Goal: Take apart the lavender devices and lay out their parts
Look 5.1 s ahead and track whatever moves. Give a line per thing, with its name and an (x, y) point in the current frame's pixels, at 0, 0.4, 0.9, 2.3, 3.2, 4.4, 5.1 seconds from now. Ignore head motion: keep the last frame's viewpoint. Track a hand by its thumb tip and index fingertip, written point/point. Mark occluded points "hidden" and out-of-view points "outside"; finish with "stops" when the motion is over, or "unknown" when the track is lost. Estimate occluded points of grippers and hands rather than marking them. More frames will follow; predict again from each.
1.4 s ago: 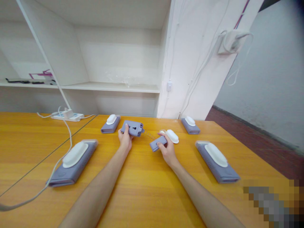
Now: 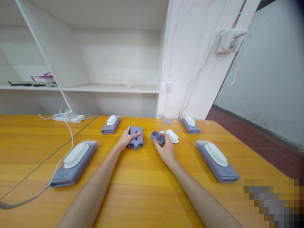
slotted lavender plate: (164, 119) (162, 116) (162, 118) (162, 118) (162, 117) (163, 116) (158, 117)

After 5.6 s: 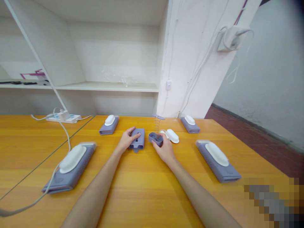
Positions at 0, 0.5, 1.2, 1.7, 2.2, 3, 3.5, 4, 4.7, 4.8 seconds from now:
slotted lavender plate: (159, 117) (157, 118) (152, 119) (155, 129) (160, 116) (165, 131) (167, 133) (166, 133) (164, 140) (163, 140)
wire coil spring: (157, 126) (156, 127) (154, 127) (155, 126) (155, 126) (154, 132) (154, 133) (153, 133) (148, 133) (148, 133)
left hand: (140, 134)/(137, 127) (141, 134)/(137, 127) (154, 137)/(154, 132) (155, 139)/(156, 137) (153, 134)/(153, 133) (145, 131)/(146, 131) (145, 132)/(146, 130) (143, 126)/(142, 134) (138, 123)/(138, 126) (137, 123)/(138, 126)
right hand: (154, 141)/(157, 136) (154, 142)/(156, 136) (155, 142)/(157, 134) (155, 143)/(154, 135) (154, 144)/(155, 136) (165, 136)/(166, 131) (165, 137)/(167, 129) (164, 138)/(166, 129) (160, 138)/(163, 129) (160, 138)/(163, 129)

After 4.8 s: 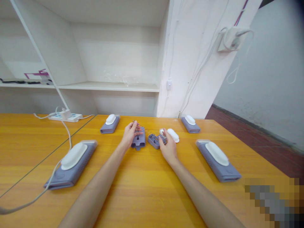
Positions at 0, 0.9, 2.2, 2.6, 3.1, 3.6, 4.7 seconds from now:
left hand: (137, 121)/(138, 125) (144, 123)/(143, 125) (146, 140)/(147, 130) (146, 138)/(145, 131) (147, 143)/(146, 132) (147, 143)/(146, 132) (145, 137)/(145, 132)
right hand: (160, 137)/(163, 129) (156, 141)/(155, 134) (154, 142)/(154, 141) stops

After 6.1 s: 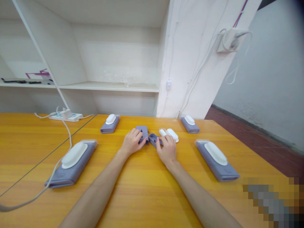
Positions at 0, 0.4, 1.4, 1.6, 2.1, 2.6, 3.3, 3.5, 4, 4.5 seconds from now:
lavender device housing: (143, 134) (141, 130) (148, 121) (148, 122) (148, 122) (148, 122) (151, 123) stops
white oval cover: (172, 135) (172, 135) (172, 135) (172, 133) (172, 134) (173, 134) (171, 126) (164, 125) (149, 119) (150, 120)
left hand: (146, 138)/(142, 139) (143, 134)/(142, 133) (146, 126)/(149, 124) (147, 126)/(150, 125) (148, 127)/(150, 126) (148, 128)/(150, 126) (155, 128)/(155, 120) (159, 128)/(162, 121) (145, 121)/(147, 118) (148, 122)/(149, 119)
right hand: (159, 139)/(159, 141) (159, 139)/(158, 143) (161, 138)/(161, 139) (168, 135)/(167, 135) (174, 137)/(173, 132) (174, 136)/(175, 131) (175, 126)/(177, 124) (166, 124)/(169, 119) (164, 132)/(165, 129) (165, 136)/(165, 133)

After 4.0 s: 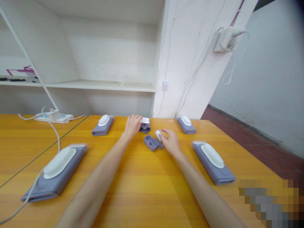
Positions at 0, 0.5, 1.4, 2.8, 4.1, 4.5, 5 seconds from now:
lavender hollow end cap: (151, 142) (151, 142) (151, 142) (151, 142) (131, 129) (133, 125) (133, 124)
wire coil spring: hidden hidden hidden (158, 140) (161, 131) (165, 130) (154, 128)
small white cylinder: (159, 136) (160, 135) (161, 132) (147, 122) stops
left hand: (140, 122)/(142, 119) (143, 124)/(145, 120) (147, 124)/(150, 119) (149, 127)/(147, 121) (131, 133)/(134, 128) (131, 129)/(135, 125) (134, 135)/(140, 132)
right hand: (160, 134)/(161, 130) (161, 138)/(161, 135) (162, 135)/(161, 130) (158, 143)/(158, 140) (166, 137)/(165, 134) (166, 135)/(165, 132) (156, 132)/(155, 129)

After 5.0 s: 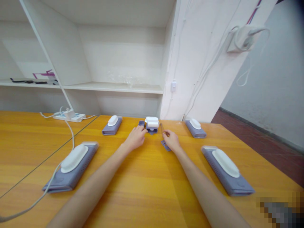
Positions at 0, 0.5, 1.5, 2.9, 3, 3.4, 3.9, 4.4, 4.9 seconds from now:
slotted lavender plate: (166, 146) (164, 146) (151, 136) stops
lavender device with white top: (227, 170) (227, 170) (227, 170) (189, 168) (181, 169) (155, 155) (154, 152) stops
left hand: (142, 136)/(148, 134) (169, 161)/(169, 155) (159, 146)/(157, 139) (179, 195)/(179, 169) (182, 199)/(179, 166) (158, 164)/(153, 143) (158, 165)/(151, 142) stops

